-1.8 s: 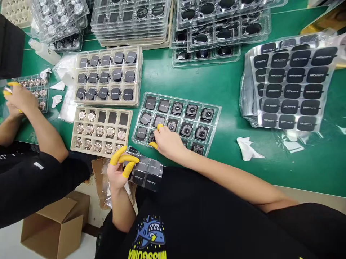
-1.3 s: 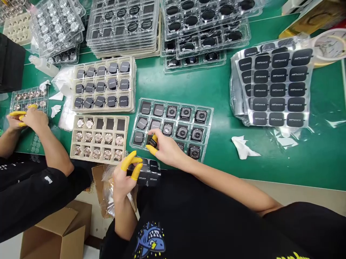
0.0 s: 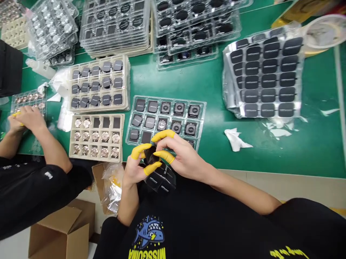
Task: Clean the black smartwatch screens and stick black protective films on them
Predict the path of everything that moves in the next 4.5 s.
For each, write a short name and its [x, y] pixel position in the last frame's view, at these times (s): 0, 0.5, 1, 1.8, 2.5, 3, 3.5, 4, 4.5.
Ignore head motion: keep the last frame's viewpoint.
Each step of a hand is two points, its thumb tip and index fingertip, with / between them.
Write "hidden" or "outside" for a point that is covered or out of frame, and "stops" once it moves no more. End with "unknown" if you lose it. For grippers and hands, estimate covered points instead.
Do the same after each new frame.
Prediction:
black smartwatch: [151, 154] [144, 151] [146, 151] [160, 150] [156, 157] [157, 148] [155, 147] [156, 154] [154, 152]
small clear sheet of black films: [162, 179] [163, 176] [166, 175] [173, 181] [170, 185] [165, 182] [166, 179] [166, 180] [162, 181]
white cleaning cloth: [236, 140] [236, 140] [236, 140] [176, 152] [160, 150] [169, 142] [161, 136] [154, 141] [156, 144]
left hand: [158, 164]/[149, 147] [149, 156]/[140, 143] [155, 159]/[143, 144] [167, 162]/[158, 140] [172, 167]/[166, 144] [163, 163]/[155, 140] [161, 159]/[152, 138] [167, 163]/[158, 141] [161, 166]/[153, 140]
right hand: [157, 150]/[157, 155] [306, 125]/[316, 126] [288, 122]/[294, 116] [182, 160]/[172, 162] [164, 149]/[157, 155] [170, 143]/[169, 145] [167, 135]/[160, 137] [161, 142]/[151, 145] [161, 144]/[155, 146]

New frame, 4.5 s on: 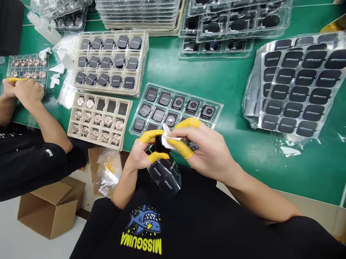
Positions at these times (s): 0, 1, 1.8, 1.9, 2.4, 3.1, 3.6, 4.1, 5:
black smartwatch: [161, 145] [158, 144] [152, 142] [155, 141] [157, 144] [156, 143] [156, 143] [156, 147] [156, 143]
small clear sheet of black films: [165, 176] [166, 171] [161, 173] [159, 170] [162, 173] stops
white cleaning cloth: [168, 137] [159, 132] [155, 143] [168, 139] [162, 132] [172, 138] [167, 125] [153, 138] [165, 125]
left hand: [166, 160]/[162, 132] [165, 156]/[159, 129] [161, 159]/[157, 132] [159, 157]/[154, 131] [160, 160]/[157, 132] [160, 161]/[155, 132] [159, 160]/[155, 131] [163, 162]/[159, 134] [160, 158]/[155, 132]
right hand: [173, 138]/[166, 138] [166, 133]/[157, 133] [161, 143]/[157, 146] [172, 137]/[167, 140] [165, 133]/[159, 135] [176, 139]/[171, 141] [170, 127]/[164, 129] [159, 138]/[152, 140] [168, 128]/[162, 129]

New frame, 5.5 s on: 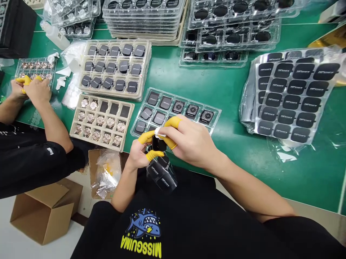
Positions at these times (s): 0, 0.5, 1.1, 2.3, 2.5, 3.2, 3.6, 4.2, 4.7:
black smartwatch: [158, 144] [157, 144] [156, 145] [158, 166] [162, 172] [162, 158] [158, 151] [160, 154] [158, 155]
small clear sheet of black films: [162, 174] [161, 175] [161, 176] [177, 164] [177, 157] [183, 157] [179, 150] [178, 152] [175, 151]
white cleaning cloth: [159, 132] [175, 133] [176, 137] [244, 137] stops
left hand: [160, 160]/[158, 133] [160, 161]/[156, 132] [159, 162]/[155, 133] [165, 182]/[152, 157] [169, 185]/[164, 163] [160, 179]/[167, 146] [162, 168]/[158, 139] [166, 172]/[160, 142] [165, 175]/[159, 147]
right hand: [166, 130]/[160, 133] [175, 134]/[172, 136] [177, 137]/[174, 140] [172, 152]/[170, 134] [171, 151]/[168, 134] [172, 156]/[169, 151] [181, 153]/[184, 152] [186, 147]/[184, 142] [185, 146]/[184, 144]

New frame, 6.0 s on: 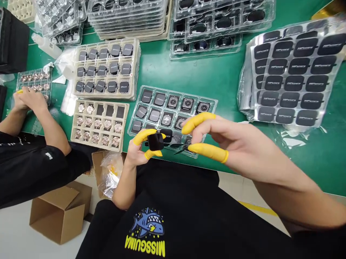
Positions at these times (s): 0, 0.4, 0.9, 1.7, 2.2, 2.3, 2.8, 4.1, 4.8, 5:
black smartwatch: [156, 142] [159, 145] [159, 144] [160, 144] [160, 145] [160, 145] [160, 144] [149, 131] stops
small clear sheet of black films: [171, 140] [174, 152] [174, 152] [173, 152] [173, 152] [173, 152] [172, 153] [136, 162] [143, 152] [146, 151]
black protective film: [183, 147] [158, 144] [158, 143] [159, 143] [159, 144] [159, 144] [160, 144] [149, 131] stops
left hand: [160, 158]/[153, 132] [166, 160]/[162, 134] [166, 160]/[163, 133] [165, 159]/[163, 134] [165, 158]/[163, 134] [165, 158]/[163, 134] [165, 158]/[161, 133] [122, 157]/[113, 138] [133, 151]/[127, 133] [141, 149]/[138, 132]
right hand: [186, 149]/[192, 150] [161, 141]/[166, 143] [161, 139]/[165, 142] [159, 140]/[165, 142] [159, 140]/[164, 142] [159, 140]/[164, 141] [160, 138]/[161, 138] [153, 128]/[153, 130] [170, 105]/[173, 97] [172, 104]/[172, 95]

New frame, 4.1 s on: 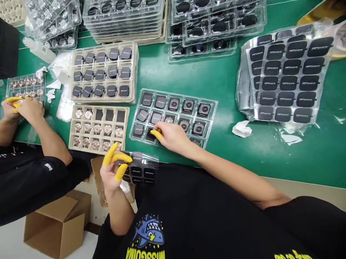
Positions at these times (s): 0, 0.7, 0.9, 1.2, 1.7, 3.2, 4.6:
black smartwatch: [174, 104] [175, 101] [177, 98] [175, 135] [170, 149] [180, 142] [169, 144]
small clear sheet of black films: [142, 168] [149, 158] [152, 157] [154, 159] [172, 176] [171, 167] [176, 171]
white cleaning cloth: [242, 129] [242, 129] [242, 129] [242, 129] [242, 129] [242, 129] [186, 133]
left hand: [126, 164]/[116, 145] [138, 157]/[131, 139] [147, 154]/[143, 137] [158, 154]/[157, 135] [162, 158]/[160, 138] [157, 154]/[144, 134] [167, 158]/[160, 135]
right hand: [155, 131]/[156, 133] [171, 107]/[173, 99] [173, 106]/[173, 98] [158, 144]/[157, 134] [162, 144]/[161, 145] [306, 116]/[315, 113] [186, 136]/[179, 138]

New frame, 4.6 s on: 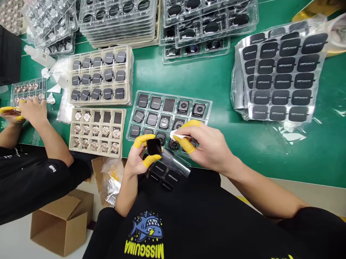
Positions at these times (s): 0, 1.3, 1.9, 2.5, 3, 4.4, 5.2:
white cleaning cloth: [176, 135] [153, 138] [157, 140] [160, 138] [170, 139] [163, 139] [172, 135]
left hand: [160, 159]/[154, 137] [161, 161]/[154, 135] [156, 165]/[150, 137] [156, 165]/[151, 137] [153, 163]/[149, 136] [157, 165]/[151, 137] [154, 166]/[151, 138]
right hand: [177, 137]/[171, 139] [161, 137]/[153, 139] [162, 138]/[155, 141] [165, 136]/[159, 140] [173, 139]/[168, 144] [166, 139]/[160, 142] [172, 137]/[167, 141]

